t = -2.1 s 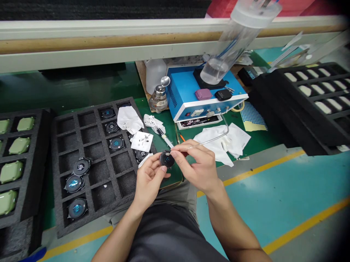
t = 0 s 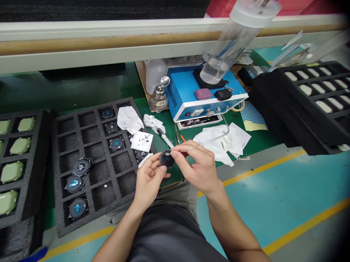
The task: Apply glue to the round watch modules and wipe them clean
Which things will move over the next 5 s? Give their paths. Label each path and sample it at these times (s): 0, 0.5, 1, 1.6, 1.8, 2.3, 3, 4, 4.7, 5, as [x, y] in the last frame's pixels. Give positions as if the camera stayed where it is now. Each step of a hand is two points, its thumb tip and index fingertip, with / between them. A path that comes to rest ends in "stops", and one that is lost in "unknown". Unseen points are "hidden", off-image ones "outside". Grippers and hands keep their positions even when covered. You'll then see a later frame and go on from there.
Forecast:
round black watch module: [167, 159] [167, 159] [167, 159] [167, 160] [167, 160] [167, 160] [167, 160] [157, 163] stops
clear tube with nozzle: [212, 139] [213, 139] [213, 139] [213, 140] [213, 140] [214, 140] [215, 140] [225, 167] [213, 163] [213, 163]
left hand: [169, 165]/[165, 155] [169, 165]/[165, 155] [169, 165]/[165, 155] [169, 165]/[165, 155] [169, 166]/[165, 155] [169, 166]/[165, 155] [170, 165]/[165, 155] [160, 166]/[153, 160] stops

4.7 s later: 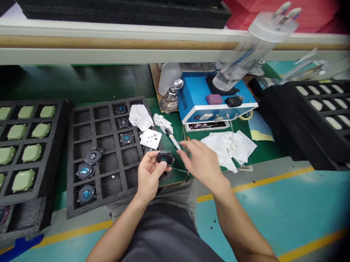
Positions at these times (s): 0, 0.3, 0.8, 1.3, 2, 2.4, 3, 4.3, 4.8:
round black watch module: [165, 158] [166, 158] [168, 159] [172, 160] [173, 160] [173, 160] [173, 160] [167, 157] [167, 152]
glue syringe: [173, 139] [174, 140] [189, 120] [218, 145] [214, 148] [217, 149] [220, 149] [235, 140] [177, 134]
left hand: [168, 161]/[162, 156] [167, 161]/[161, 156] [171, 163]/[167, 154] [176, 164]/[173, 156] [177, 165]/[173, 156] [177, 165]/[173, 156] [177, 164]/[172, 156] [171, 160]/[166, 154] [169, 160]/[163, 149]
right hand: [182, 152]/[181, 148] [182, 147]/[179, 142] [198, 114]/[190, 115] [279, 130]/[235, 158] [258, 133]/[232, 157] [262, 136]/[232, 157] [271, 136]/[234, 158] [274, 126]/[253, 153] [175, 134]/[171, 131]

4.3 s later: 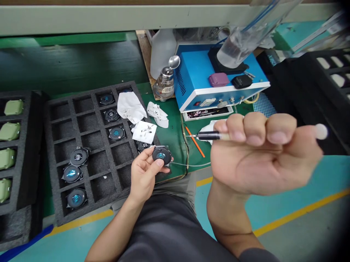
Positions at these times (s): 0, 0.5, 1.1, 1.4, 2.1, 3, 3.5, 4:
round black watch module: [161, 155] [161, 150] [160, 149] [159, 148] [165, 148] stops
clear tube with nozzle: [200, 165] [200, 165] [219, 159] [226, 164] [230, 156] [219, 146] stops
glue syringe: [246, 135] [173, 126] [169, 130] stops
left hand: [165, 159]/[160, 151] [162, 159]/[156, 146] [161, 160]/[155, 145] [161, 159]/[156, 145] [168, 159]/[161, 143] stops
right hand: [318, 116]/[271, 153] [169, 127]/[165, 123] [211, 160]/[207, 162] [212, 172]/[209, 176] [192, 155]/[186, 152] [184, 146]/[176, 147] stops

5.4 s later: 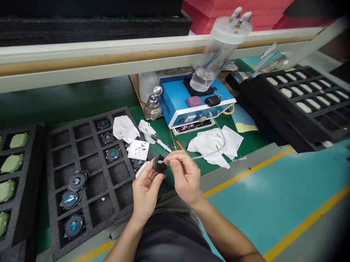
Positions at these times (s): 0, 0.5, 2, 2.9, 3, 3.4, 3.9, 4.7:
round black watch module: [160, 164] [160, 166] [163, 173] [162, 171] [162, 171] [162, 169] stops
clear tube with nozzle: [208, 154] [205, 153] [198, 159] [200, 156] [200, 155] [200, 154] [202, 151] [204, 150]
left hand: [163, 174]/[157, 159] [165, 176]/[160, 160] [167, 183]/[164, 164] [166, 180]/[164, 163] [166, 179]/[163, 162] [166, 179]/[163, 163] [166, 177]/[162, 162] [166, 176]/[161, 161]

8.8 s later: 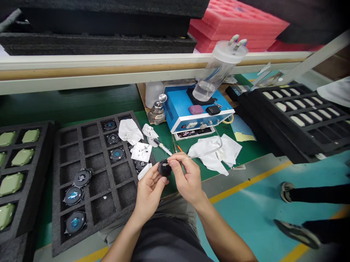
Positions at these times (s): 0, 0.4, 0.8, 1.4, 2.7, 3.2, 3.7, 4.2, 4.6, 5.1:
clear tube with nozzle: [207, 153] [207, 153] [207, 153] [207, 153] [207, 154] [208, 154] [207, 153] [208, 154] [208, 154] [209, 162]
right hand: [173, 161]/[169, 164] [173, 161]/[169, 164] [173, 161]/[169, 164] [173, 162]/[169, 165] [173, 162]/[169, 164] [173, 163]/[169, 165] [173, 162]/[169, 164] [174, 162]/[169, 165] [173, 162]/[169, 165] [183, 163]/[178, 164]

